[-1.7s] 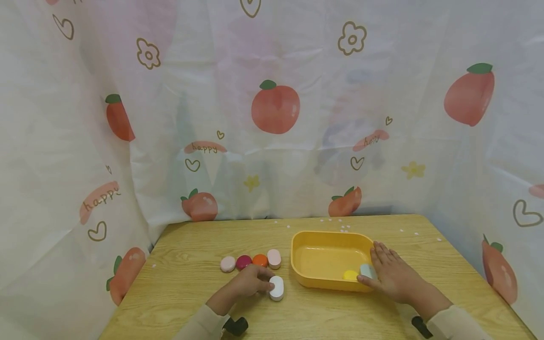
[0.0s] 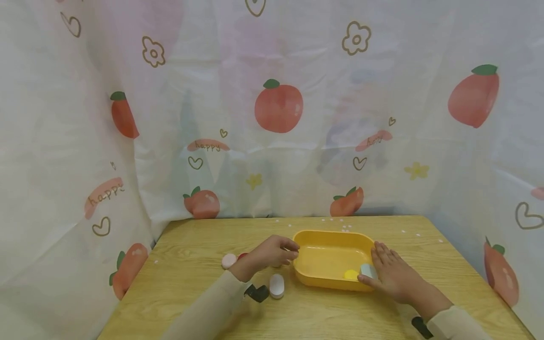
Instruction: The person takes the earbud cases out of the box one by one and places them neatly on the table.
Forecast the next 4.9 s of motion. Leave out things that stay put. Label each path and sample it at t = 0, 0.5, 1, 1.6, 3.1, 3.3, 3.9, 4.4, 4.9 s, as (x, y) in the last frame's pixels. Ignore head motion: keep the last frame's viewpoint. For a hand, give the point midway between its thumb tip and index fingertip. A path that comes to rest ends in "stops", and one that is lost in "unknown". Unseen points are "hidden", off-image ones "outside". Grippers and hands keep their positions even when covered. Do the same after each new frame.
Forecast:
left hand: (308, 251) (321, 245) (334, 242) (347, 253) (361, 270) (362, 273) (367, 275) (363, 274) (357, 270)

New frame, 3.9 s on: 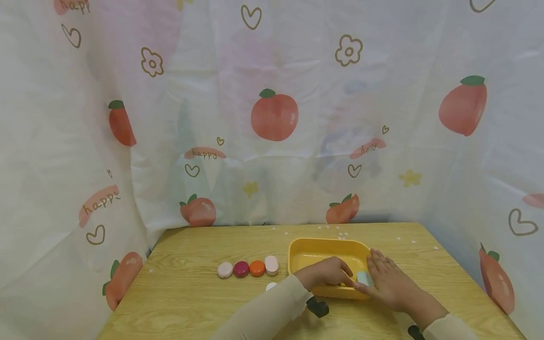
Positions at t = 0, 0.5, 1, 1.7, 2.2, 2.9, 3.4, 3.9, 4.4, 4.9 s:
yellow round earbud case: (349, 280) (350, 281) (345, 281) (334, 271) (327, 268) (316, 267) (306, 266) (296, 268) (283, 271) (269, 277)
left hand: (363, 281) (360, 280) (354, 276) (344, 268) (337, 264) (328, 263) (317, 263) (307, 264) (294, 266) (281, 272)

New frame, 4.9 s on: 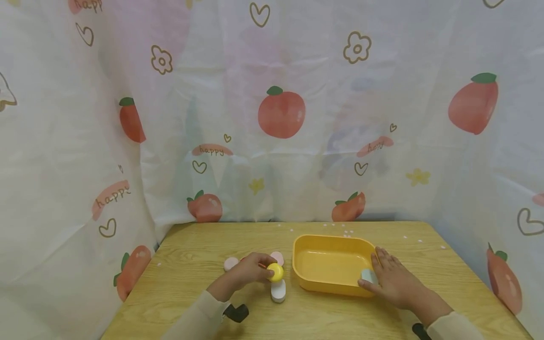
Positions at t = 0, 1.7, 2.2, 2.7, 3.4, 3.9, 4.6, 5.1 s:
yellow round earbud case: (275, 273) (261, 289) stops
left hand: (286, 268) (272, 283) (272, 285) (273, 286) (273, 285) (272, 283) (279, 264) (298, 252)

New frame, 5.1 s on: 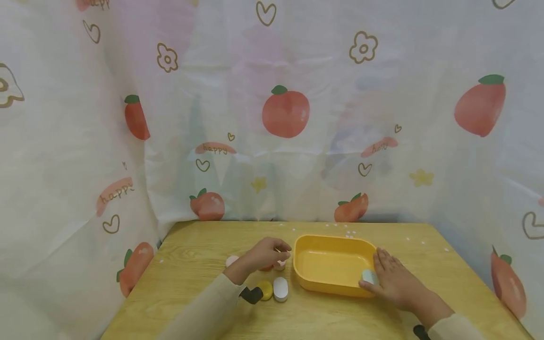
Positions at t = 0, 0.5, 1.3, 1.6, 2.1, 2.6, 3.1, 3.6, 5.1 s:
left hand: (301, 252) (317, 252) (335, 251) (341, 251) (354, 260) (363, 270) (373, 281) (376, 280) (375, 276)

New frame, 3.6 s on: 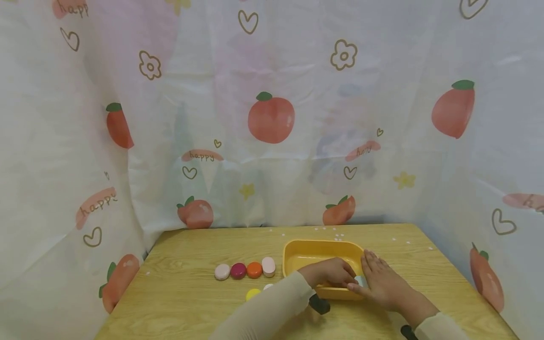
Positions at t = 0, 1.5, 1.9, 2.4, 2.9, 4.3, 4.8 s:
light blue earbud case: (359, 280) (356, 279) (349, 276) (341, 272) (330, 267) (307, 260) (296, 258)
left hand: (364, 281) (363, 276) (356, 274) (349, 271) (338, 267) (316, 258) (305, 257)

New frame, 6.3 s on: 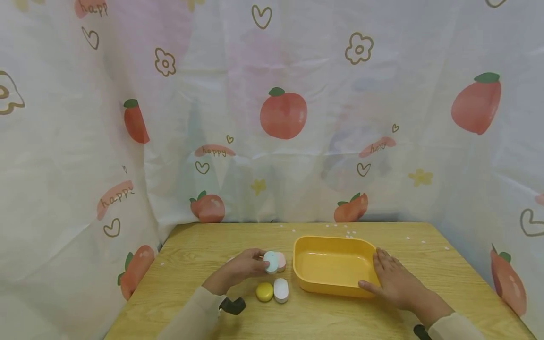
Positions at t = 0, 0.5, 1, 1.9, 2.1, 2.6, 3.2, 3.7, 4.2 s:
light blue earbud case: (271, 262) (262, 266) (256, 271) (250, 281) (249, 283) (249, 286) stops
left hand: (280, 260) (272, 264) (266, 267) (260, 278) (259, 280) (259, 282) (258, 282) (258, 282) (245, 278)

